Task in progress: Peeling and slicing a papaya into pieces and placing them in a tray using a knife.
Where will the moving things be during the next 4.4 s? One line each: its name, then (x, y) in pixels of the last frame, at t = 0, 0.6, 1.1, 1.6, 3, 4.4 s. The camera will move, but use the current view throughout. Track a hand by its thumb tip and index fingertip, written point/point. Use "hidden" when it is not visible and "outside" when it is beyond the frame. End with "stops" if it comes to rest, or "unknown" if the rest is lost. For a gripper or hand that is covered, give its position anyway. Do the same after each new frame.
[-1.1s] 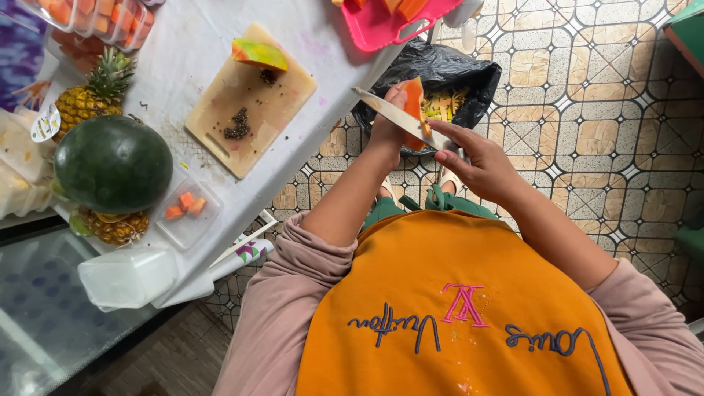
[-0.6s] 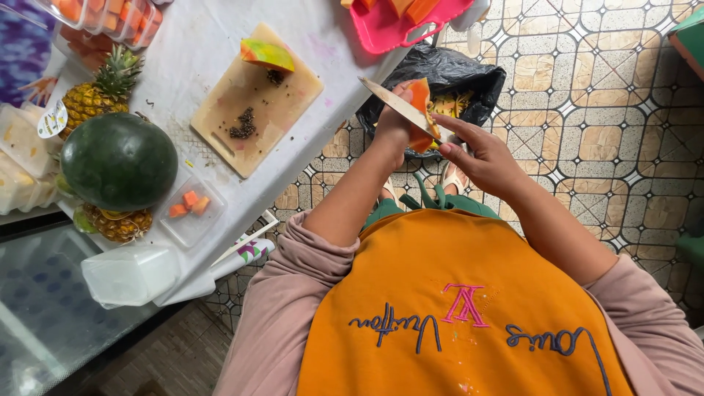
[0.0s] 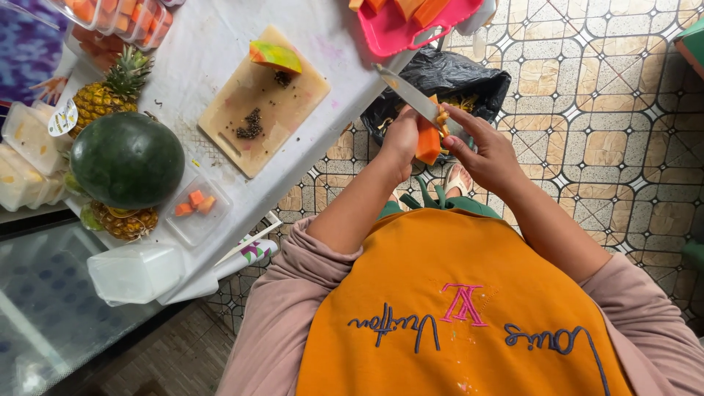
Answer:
large kitchen knife: (427, 109) (456, 114) (462, 110) (414, 149) (419, 121) (449, 132)
long papaya slice: (428, 134) (408, 123) (409, 122) (416, 120) (427, 134) (407, 136)
left hand: (414, 105)/(428, 99) (410, 90)/(414, 96) (397, 89)/(410, 86) (404, 91)/(407, 93) (414, 93)/(424, 91) (394, 107)/(407, 105)
right hand: (445, 134)/(445, 103) (470, 116)/(451, 124) (470, 100)/(459, 112) (427, 163)/(418, 128) (433, 144)/(432, 108) (448, 131)/(442, 121)

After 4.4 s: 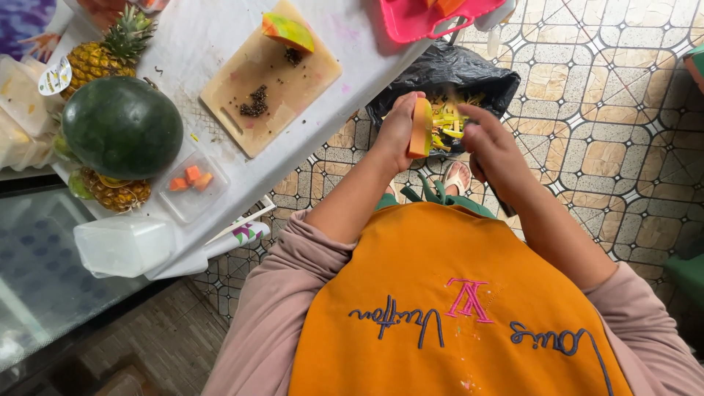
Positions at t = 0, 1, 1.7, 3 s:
large kitchen knife: (464, 126) (419, 142) (427, 127) (445, 92)
left hand: (409, 96)/(422, 95) (405, 84)/(419, 81) (417, 90)/(434, 91) (437, 145)/(468, 93)
right hand: (465, 125)/(458, 114) (434, 161)/(433, 122) (443, 148)/(444, 113) (456, 125)/(461, 107)

